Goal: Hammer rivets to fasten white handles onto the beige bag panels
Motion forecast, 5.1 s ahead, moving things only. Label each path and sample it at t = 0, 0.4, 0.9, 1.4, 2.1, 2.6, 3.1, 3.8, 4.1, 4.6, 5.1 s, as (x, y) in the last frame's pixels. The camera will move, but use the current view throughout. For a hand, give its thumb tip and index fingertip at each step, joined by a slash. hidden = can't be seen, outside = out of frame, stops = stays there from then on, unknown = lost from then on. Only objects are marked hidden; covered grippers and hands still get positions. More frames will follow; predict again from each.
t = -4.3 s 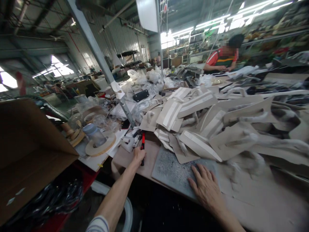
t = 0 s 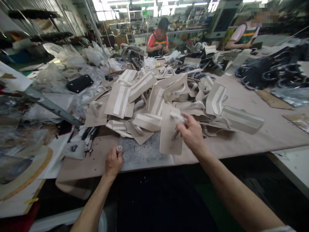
red-handled claw hammer: hidden (212, 155) (212, 155) (212, 155) (206, 162) (200, 141) (204, 137) (194, 143) (205, 148) (207, 154) (207, 154)
metal rivet punch: (119, 150) (131, 140) (157, 139) (159, 140) (161, 141) (162, 142) (162, 144) (162, 144) (162, 143) (151, 130) (157, 136)
beige bag panel with white handle: (171, 129) (163, 162) (164, 165) (166, 166) (165, 167) (166, 168) (165, 169) (165, 169) (166, 169) (167, 164) (166, 164)
left hand: (121, 151)/(118, 147) (137, 142)/(133, 138) (162, 140)/(159, 137) (164, 142)/(161, 139) (164, 145)/(164, 141) (165, 147)/(165, 144) (165, 148)/(166, 145) (165, 148)/(165, 145) (166, 148)/(165, 145) (157, 131)/(153, 129) (163, 140)/(159, 134)
right hand: (176, 124)/(179, 114) (163, 165)/(163, 154) (165, 163)/(161, 155) (170, 159)/(168, 152) (200, 156)/(202, 159) (195, 148)/(197, 154) (196, 141)/(196, 146) (192, 146)/(194, 152) (199, 146)/(199, 142) (169, 158)/(167, 159) (161, 158)/(162, 154)

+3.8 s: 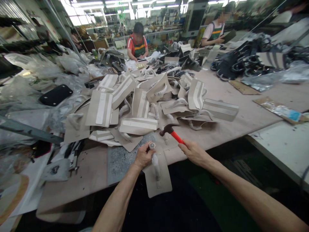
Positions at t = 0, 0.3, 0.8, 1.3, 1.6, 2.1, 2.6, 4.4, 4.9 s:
red-handled claw hammer: (181, 141) (192, 144) (194, 149) (194, 149) (194, 149) (192, 147) (193, 152) (188, 151) (188, 151)
metal rivet punch: (152, 147) (151, 146) (137, 136) (144, 141) (146, 142) (146, 142) (149, 145) (146, 145) hidden
left hand: (154, 151)/(155, 147) (156, 151)/(155, 147) (142, 136)/(139, 135) (150, 143)/(147, 138) (152, 143)/(149, 140) (151, 144)/(149, 141) (152, 149)/(153, 144) (154, 150)/(150, 145) unknown
right hand: (179, 144)/(182, 149) (186, 143)/(186, 139) (159, 161)/(157, 162) (152, 163)/(153, 158) (152, 162)/(153, 156) (189, 152)/(195, 149) (187, 146)/(189, 150) (155, 166)/(155, 159) unknown

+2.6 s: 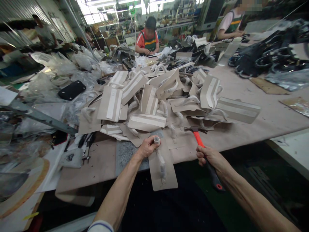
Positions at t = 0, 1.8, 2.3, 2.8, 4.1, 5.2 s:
metal rivet punch: (156, 140) (154, 141) hidden hidden (144, 138) (152, 138)
beige bag panel with white handle: (147, 122) (147, 122) (147, 122) (147, 122) (164, 164) (162, 166)
right hand: (197, 145)/(198, 149) (161, 162)/(161, 155) unknown

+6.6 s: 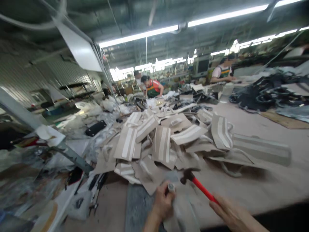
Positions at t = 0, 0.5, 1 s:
red-handled claw hammer: (205, 191) (216, 194) (230, 197)
metal rivet punch: (171, 188) (162, 181) (152, 172)
left hand: (174, 190)/(174, 190) (138, 153)/(136, 140) (160, 170)/(157, 167)

